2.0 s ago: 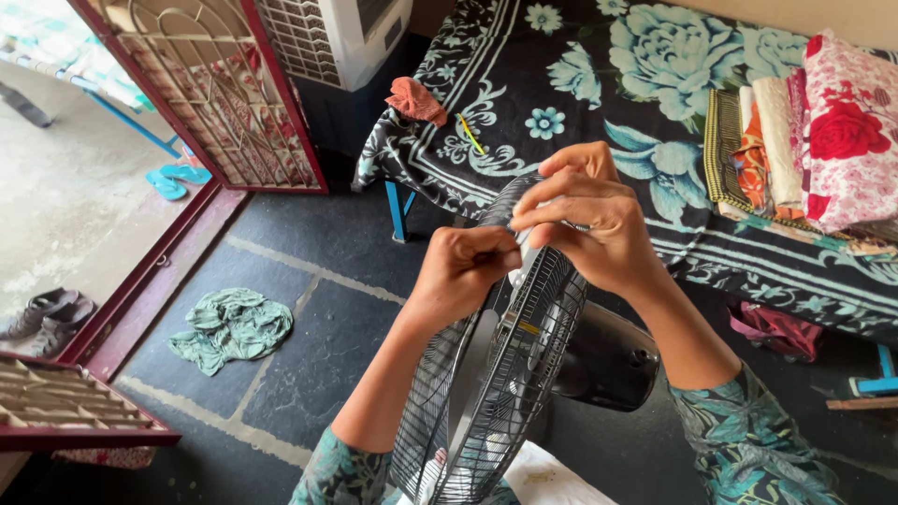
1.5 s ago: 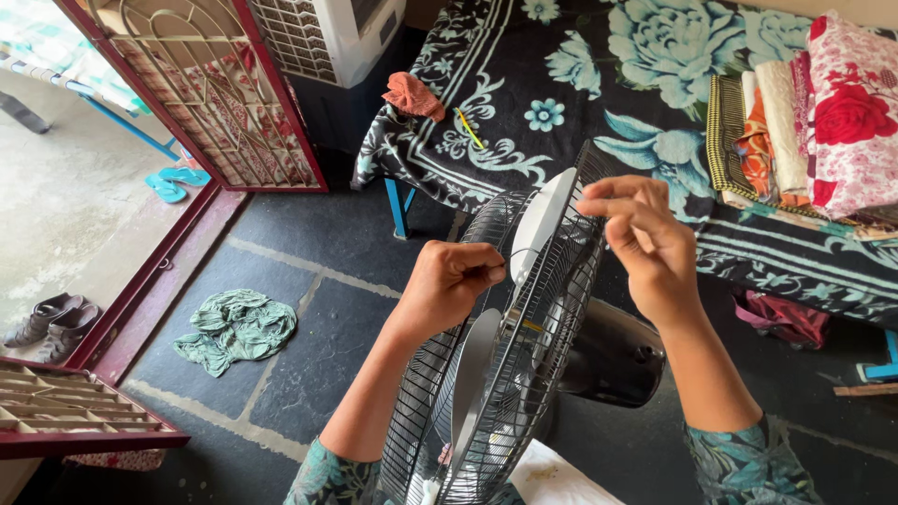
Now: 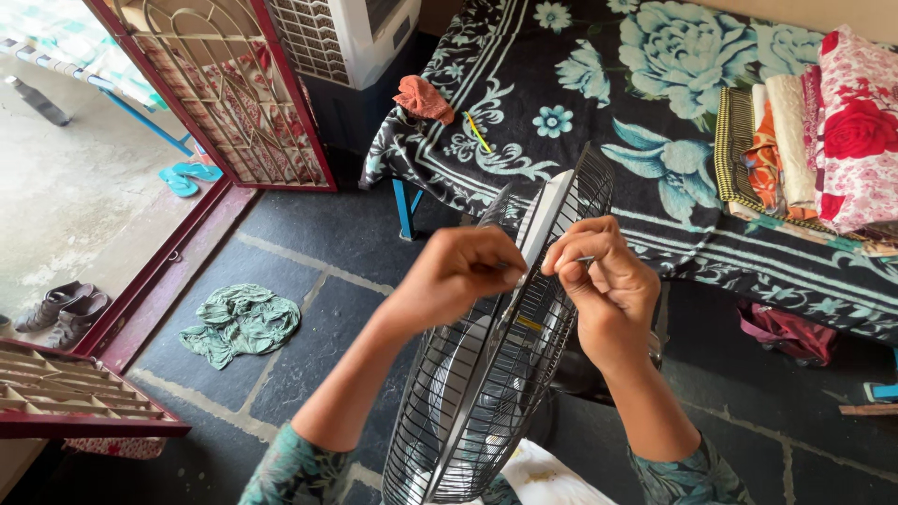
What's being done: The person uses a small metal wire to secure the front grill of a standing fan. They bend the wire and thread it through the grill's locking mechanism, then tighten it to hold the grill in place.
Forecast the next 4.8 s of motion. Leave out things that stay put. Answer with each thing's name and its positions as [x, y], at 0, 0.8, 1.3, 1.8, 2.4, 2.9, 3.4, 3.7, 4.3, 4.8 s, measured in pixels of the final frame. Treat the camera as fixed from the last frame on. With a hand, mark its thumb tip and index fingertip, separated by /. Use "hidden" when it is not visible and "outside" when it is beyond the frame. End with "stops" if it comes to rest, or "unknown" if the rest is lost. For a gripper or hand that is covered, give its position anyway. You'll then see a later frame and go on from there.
small metal wire: [550, 265] [591, 223] [582, 219] [563, 242] [534, 254] [560, 245] [573, 229] [557, 233] [544, 257] [545, 252]
left hand: [521, 277]/[519, 271] [560, 223]/[528, 211] [556, 229]/[543, 224] [561, 216]/[558, 244] [538, 226]/[526, 235] [543, 223]/[541, 238] [556, 238]/[551, 247] [543, 242]/[534, 247] [541, 239]/[542, 241] [539, 231]/[536, 233]
right hand: [554, 260]/[561, 267] [583, 213]/[590, 228] [572, 209]/[581, 221] [550, 252]/[578, 246] [527, 265]/[536, 263] [564, 251]/[566, 259] [569, 230]/[583, 234] [572, 237]/[582, 226] [537, 273]/[559, 242] [523, 267]/[559, 249]

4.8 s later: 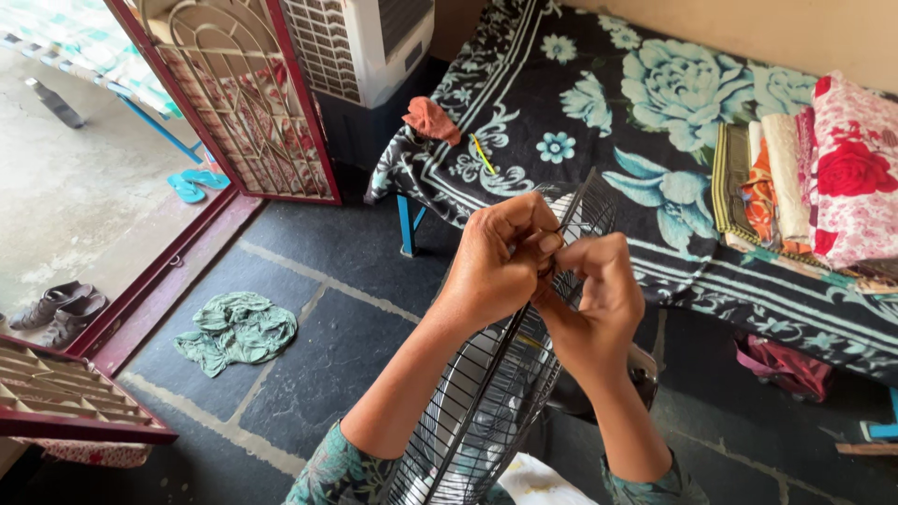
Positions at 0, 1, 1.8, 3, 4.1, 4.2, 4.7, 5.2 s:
black standing fan with wire grill: [498, 365] [499, 357] [501, 363] [515, 340] [513, 340] [511, 339] [497, 367] [501, 348]
small metal wire: [550, 264] [547, 275] [568, 264] [563, 281] [553, 285] [560, 287] [581, 256] [597, 289]
left hand: [544, 244]/[541, 244] [529, 249]/[529, 253] [553, 250]/[560, 245] [550, 256]/[532, 274] [528, 250]/[519, 270] [538, 251]/[530, 261] [576, 310]/[570, 303] [592, 293]/[585, 274]
right hand: [527, 278]/[564, 261] [563, 289]/[584, 293] [597, 295]/[606, 298] [620, 320]/[630, 325] [621, 323]/[623, 326] [628, 309]/[629, 318] [587, 258]/[598, 262] [600, 291]/[594, 278]

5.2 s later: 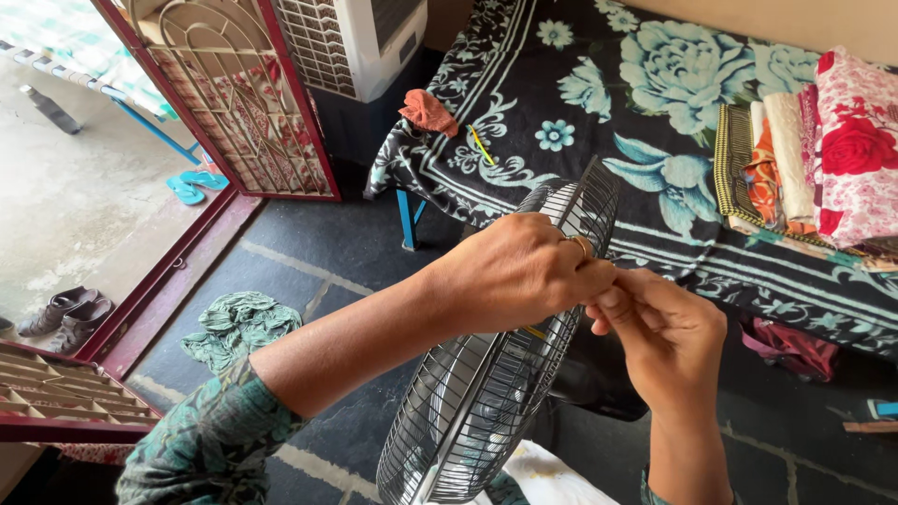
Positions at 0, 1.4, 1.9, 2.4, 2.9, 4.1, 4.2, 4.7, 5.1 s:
black standing fan with wire grill: [500, 351] [499, 363] [499, 359] [494, 352] [497, 353] [494, 355] [491, 356] [495, 371] [500, 367]
small metal wire: [596, 288] [553, 250] [544, 266] [540, 263] [547, 273] [533, 279] [522, 283] [505, 258] [501, 262]
left hand: [591, 292]/[584, 273] [512, 281]/[528, 276] [513, 287]/[522, 271] [524, 255]/[512, 261] [533, 262]/[531, 267] [526, 274]/[533, 288] [518, 279]/[532, 286] [505, 269]/[498, 278] [497, 267]/[486, 279]
right hand: [600, 290]/[594, 275] [560, 242]/[566, 253] [547, 276]/[550, 260] [511, 274]/[534, 274] [560, 273]/[579, 277] [521, 314]/[537, 295] [509, 268]/[524, 256] [505, 251]/[516, 242] [515, 272]/[503, 266]

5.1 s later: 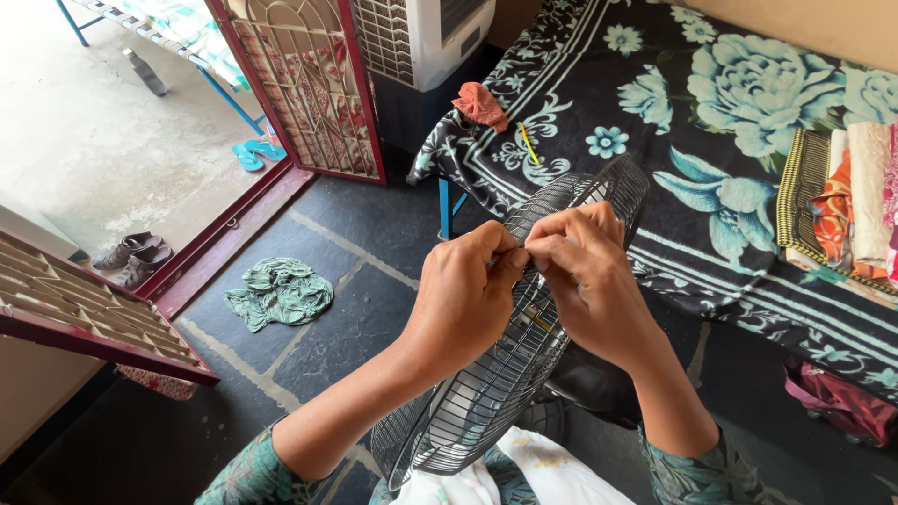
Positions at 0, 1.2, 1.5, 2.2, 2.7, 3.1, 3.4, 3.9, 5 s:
black standing fan with wire grill: [508, 348] [503, 334] [506, 329] [507, 328] [521, 310] stops
small metal wire: [525, 250] [542, 252] [551, 252] [521, 266] [492, 246] [402, 305] [348, 336] [257, 356] [327, 194]
left hand: [520, 253]/[508, 264] [531, 243]/[534, 251] [539, 255]/[541, 266] [492, 251]/[499, 255] [482, 244]/[484, 240] [390, 297]/[406, 294] [368, 321]/[381, 322] [273, 346]/[287, 349] [338, 189]/[343, 200]
right hand: [538, 262]/[527, 254] [535, 250]/[549, 246] [544, 254]/[562, 251] [594, 295]/[595, 294] [559, 311]/[564, 293] [560, 296]/[567, 275] [533, 340]/[536, 330] [301, 406]/[311, 394] [388, 198]/[391, 203]

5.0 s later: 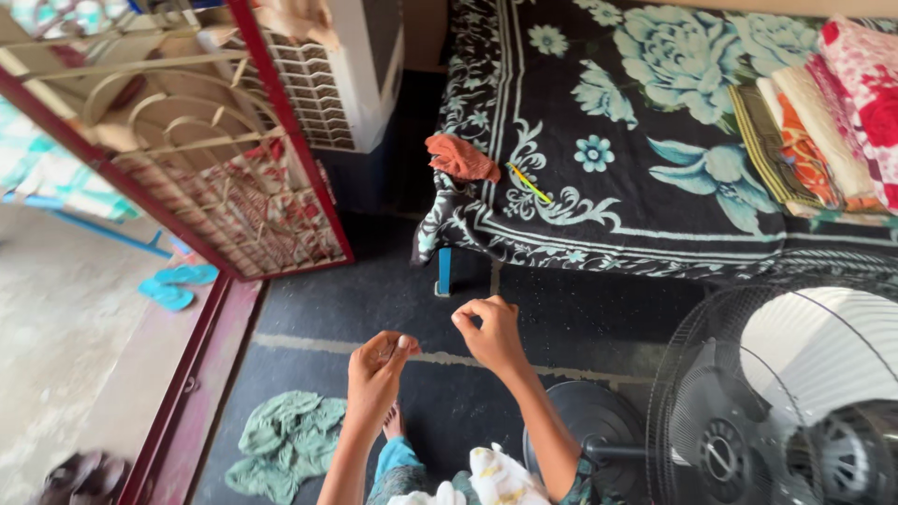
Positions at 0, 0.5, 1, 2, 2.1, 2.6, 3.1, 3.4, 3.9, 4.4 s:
orange cloth: [462, 159] [462, 159] [462, 159] [467, 171] [498, 156] [562, 170] [556, 191] stops
yellow toothbrush: [529, 184] [529, 184] [530, 183] [573, 167] stops
left hand: [407, 337]/[412, 345] [442, 235]/[443, 244] [444, 208]/[445, 216] [439, 235]/[442, 242] [428, 236]/[432, 244] [414, 245]/[417, 256] [426, 288]/[429, 296] [448, 358]/[453, 360] [451, 320]/[451, 324] [508, 259]/[508, 258]
right hand: [455, 316]/[458, 320] [498, 261]/[502, 263] [521, 217]/[535, 201] [493, 184]/[496, 178] [525, 164]/[529, 159] [535, 167]/[541, 156] [486, 320]/[487, 317] [553, 382]/[552, 379] [535, 365]/[533, 364] [531, 358]/[530, 357]

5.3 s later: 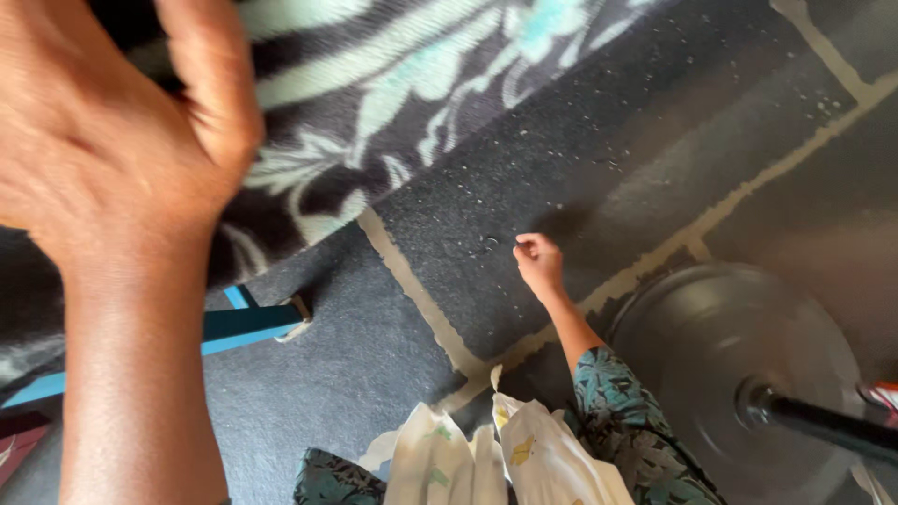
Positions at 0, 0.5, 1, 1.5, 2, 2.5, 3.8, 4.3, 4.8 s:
black standing fan with wire grill: [828, 425] [828, 425] [828, 425] [828, 425] [828, 425] [828, 425] outside outside outside
small metal wire: [490, 243] [567, 192] [611, 169] [546, 138] outside hidden hidden hidden hidden
left hand: [159, 53]/[89, 13] [171, 93]/[82, 15] [206, 140]/[131, 96] [266, 46]/[160, 13] unknown
right hand: [507, 237]/[511, 226] [562, 190]/[567, 183] [605, 148]/[607, 143] [550, 135]/[550, 126] outside unknown

